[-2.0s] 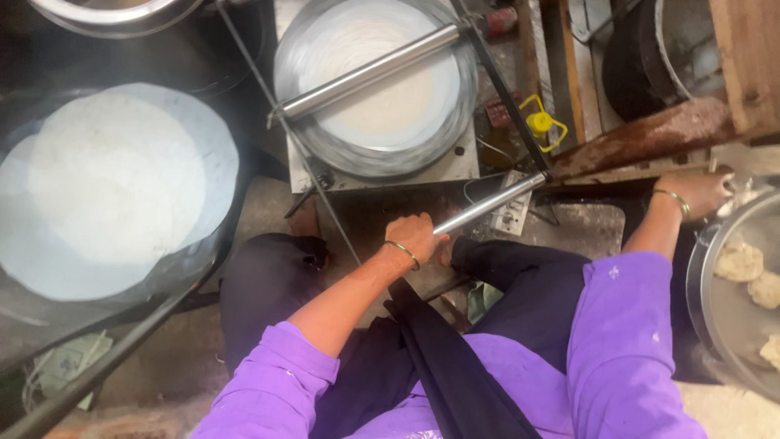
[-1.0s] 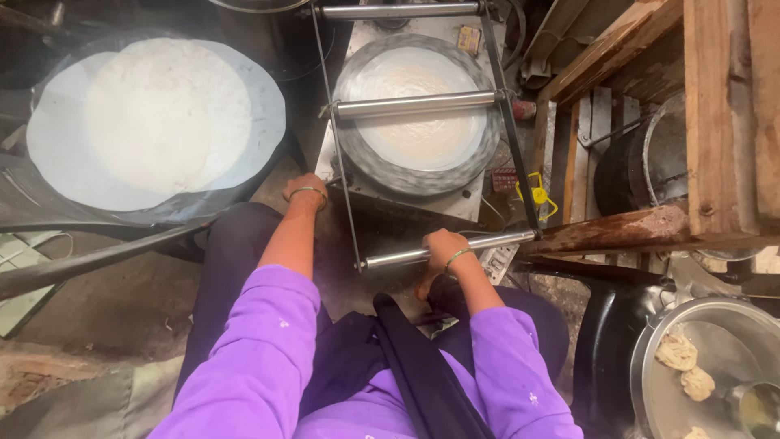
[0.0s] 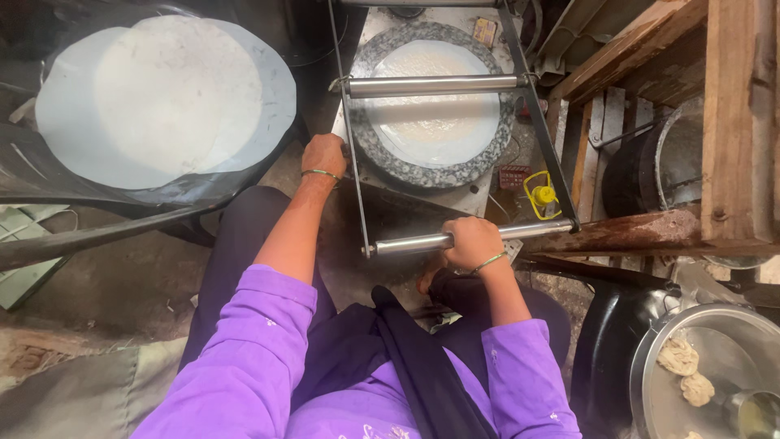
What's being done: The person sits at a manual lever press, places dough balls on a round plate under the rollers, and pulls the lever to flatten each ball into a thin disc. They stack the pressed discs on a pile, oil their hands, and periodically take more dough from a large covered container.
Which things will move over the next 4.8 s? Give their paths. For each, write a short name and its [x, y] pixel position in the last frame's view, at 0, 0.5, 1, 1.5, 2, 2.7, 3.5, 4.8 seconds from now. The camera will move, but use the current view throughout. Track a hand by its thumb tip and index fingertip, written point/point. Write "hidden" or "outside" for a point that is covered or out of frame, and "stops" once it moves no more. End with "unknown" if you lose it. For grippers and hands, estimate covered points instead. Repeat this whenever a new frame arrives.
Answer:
steel roller lever frame: [433, 85] [433, 82] [438, 30] stops
round pale plastic sheet: [431, 104] [431, 104] [422, 80] [411, 70] [414, 83] [408, 109] [542, 135] outside
thin flattened dough disc: [429, 98] [429, 98] [417, 67] [405, 56] [405, 68] [399, 98] [545, 101] outside
left hand: [345, 157]/[343, 148] [338, 150]/[340, 147] [381, 78]/[378, 61] [351, 45]/[347, 34] [358, 60]/[355, 52] [421, 107]/[418, 108] [391, 37]/[398, 44] [409, 47]/[412, 41]
right hand: [446, 246]/[449, 238] [444, 249]/[447, 235] [457, 64]/[483, 74] [440, 36]/[456, 43] [447, 62]/[457, 73] [446, 93]/[437, 105] [598, 72]/[608, 49] outside

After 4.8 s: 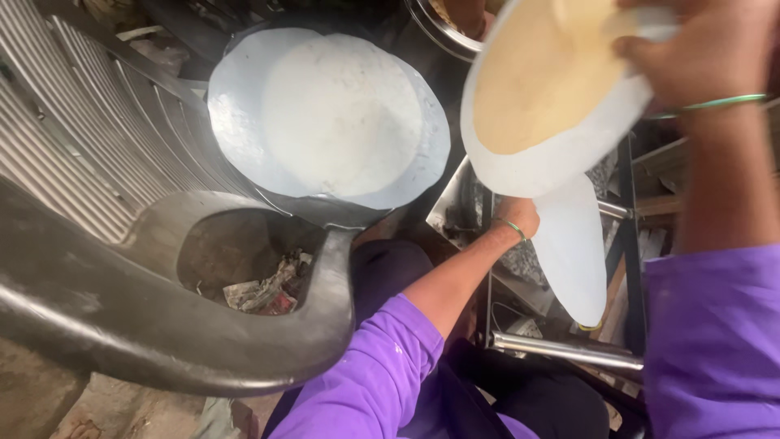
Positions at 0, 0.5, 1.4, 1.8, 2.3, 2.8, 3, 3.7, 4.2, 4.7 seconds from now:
round pale plastic sheet: [563, 85] [402, 63] [322, 101] stops
round pale plastic sheet: [569, 244] [553, 255] [527, 272] [532, 209] [523, 196] [531, 205] stops
thin flattened dough disc: [548, 71] [402, 50] [323, 88] stops
left hand: [532, 205]/[534, 197] [536, 211]/[530, 206] [501, 222]/[497, 215] [510, 220]/[503, 187] [516, 233]/[500, 217] [502, 236]/[487, 208] [512, 242]/[502, 215] [519, 270]/[502, 249] [513, 243]/[502, 239] [529, 222]/[532, 196]
right hand: [617, 49]/[631, 14] [476, 38]/[493, 7] [581, 319]/[581, 310] [577, 250]/[576, 234] [602, 252]/[622, 255] outside outside [658, 300]/[644, 290] [518, 220]/[529, 192] [497, 208]/[505, 175]

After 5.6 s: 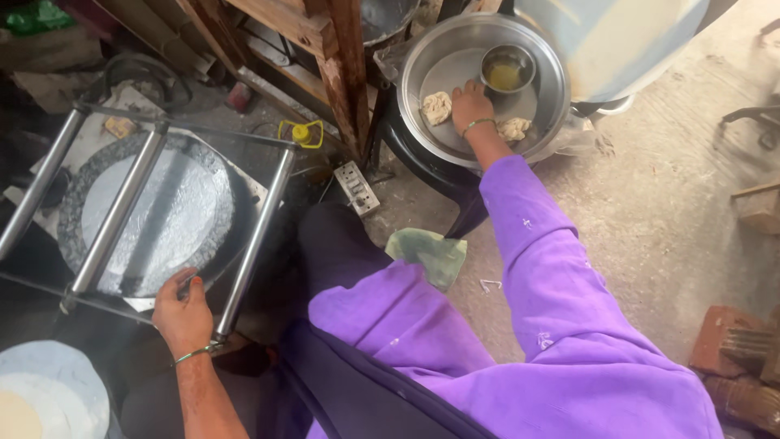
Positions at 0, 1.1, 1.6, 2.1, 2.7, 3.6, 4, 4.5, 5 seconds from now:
small dough ball: [469, 98] [198, 283] [207, 245] [214, 237] [201, 243] [212, 263] [182, 303] [176, 305] [171, 307]
left hand: [196, 280]/[190, 268] [180, 289]/[181, 272] [204, 261]/[194, 246] [206, 260]/[193, 239] [173, 267]/[168, 245] [184, 268]/[186, 254] [167, 294]/[192, 290] [155, 266]/[176, 264] [149, 268]/[168, 265]
right hand: [455, 94]/[454, 79] [216, 302]/[190, 284] [216, 258]/[211, 243] [210, 237]/[208, 225] [206, 250]/[194, 243] [201, 279]/[200, 270] [189, 279]/[201, 274] [601, 31]/[643, 9] [639, 10]/[690, 1]

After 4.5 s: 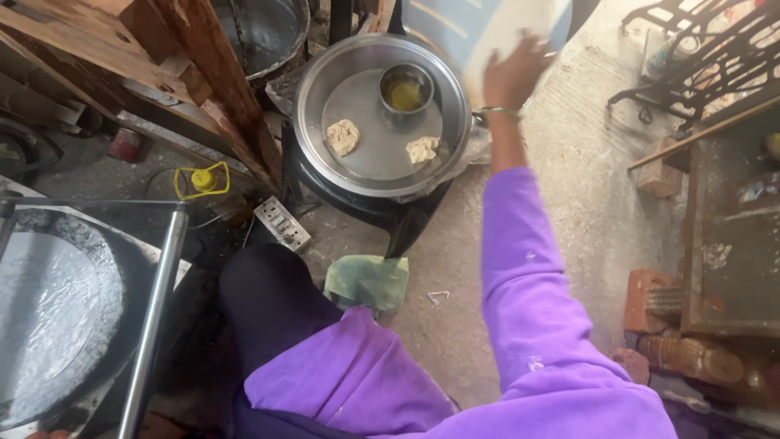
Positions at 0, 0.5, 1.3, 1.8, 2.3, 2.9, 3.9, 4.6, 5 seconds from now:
small dough ball: outside outside outside outside [76, 411] [2, 314] [17, 302] [8, 292] [6, 293]
round translucent plastic sheet: hidden hidden [487, 12] [496, 18] [263, 47] outside outside outside outside
left hand: [11, 401]/[46, 387] outside/[33, 392] [30, 429]/[69, 424] outside/[63, 438] outside/[32, 400] outside [56, 308]/outside [63, 284]/outside [59, 280]/outside
right hand: [497, 41]/[531, 17] [528, 17]/[571, 6] [500, 18]/[491, 10] outside [389, 42]/[382, 35] [30, 190]/[22, 185] [31, 157]/[22, 149] [25, 164]/[17, 156] [33, 164]/[23, 155]

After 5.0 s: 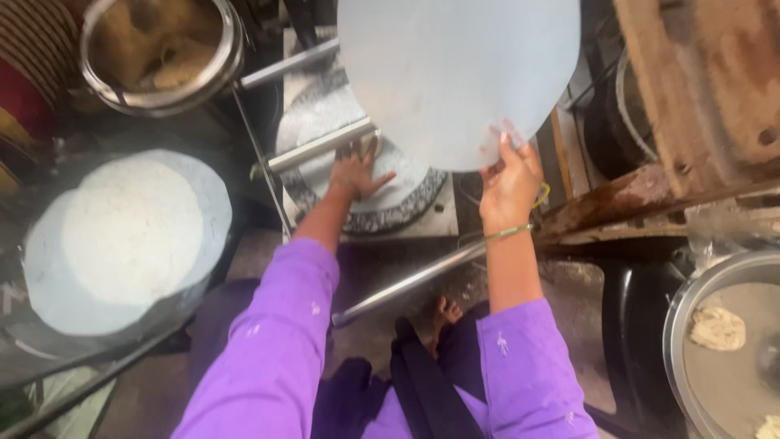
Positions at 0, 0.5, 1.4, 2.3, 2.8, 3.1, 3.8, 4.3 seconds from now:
small dough ball: [366, 146] [370, 148] [363, 139] [338, 149] [324, 155] stops
round translucent plastic sheet: [458, 61] [461, 62] [464, 61] [409, 172] [395, 177] [359, 165] [331, 150] [326, 153]
left hand: [396, 176]/[373, 135] [399, 180]/[369, 141] [398, 169]/[375, 127] [383, 172]/[367, 151] [296, 199]/[303, 194] [277, 183]/[280, 180] [269, 179]/[274, 178] [271, 179]/[277, 177]
right hand: [506, 135]/[506, 122] [504, 135]/[504, 121] [506, 136]/[505, 122] [491, 181]/[485, 175] [471, 189]/[467, 182] [415, 178]/[410, 165] [394, 155]/[396, 147] [309, 173]/[335, 129]

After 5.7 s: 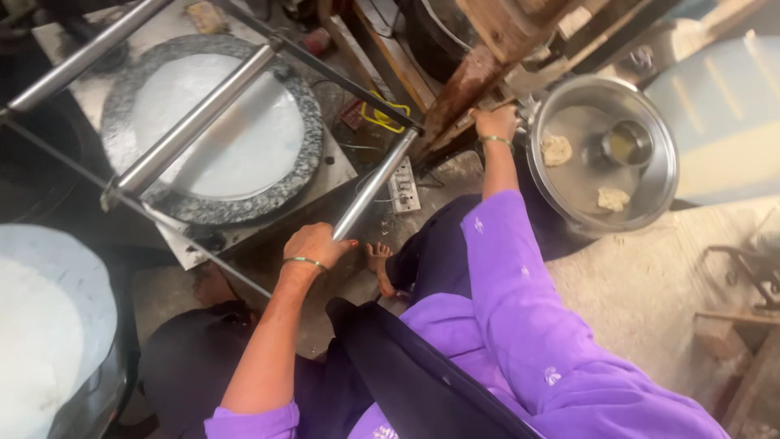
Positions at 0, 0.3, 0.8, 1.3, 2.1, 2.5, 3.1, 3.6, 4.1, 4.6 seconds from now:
steel roller lever frame: [195, 122] [197, 117] [187, 127] [190, 134] [211, 120] [209, 121] [207, 123] [206, 122] [195, 133] [176, 143]
right hand: [466, 102]/[509, 101] [478, 95]/[499, 84] [460, 102]/[473, 103] [449, 114]/[457, 114] [451, 109]/[462, 111] [449, 110]/[457, 113] [447, 111]/[456, 113] [445, 110]/[453, 112] [446, 109]/[456, 112] [451, 112]/[458, 114]

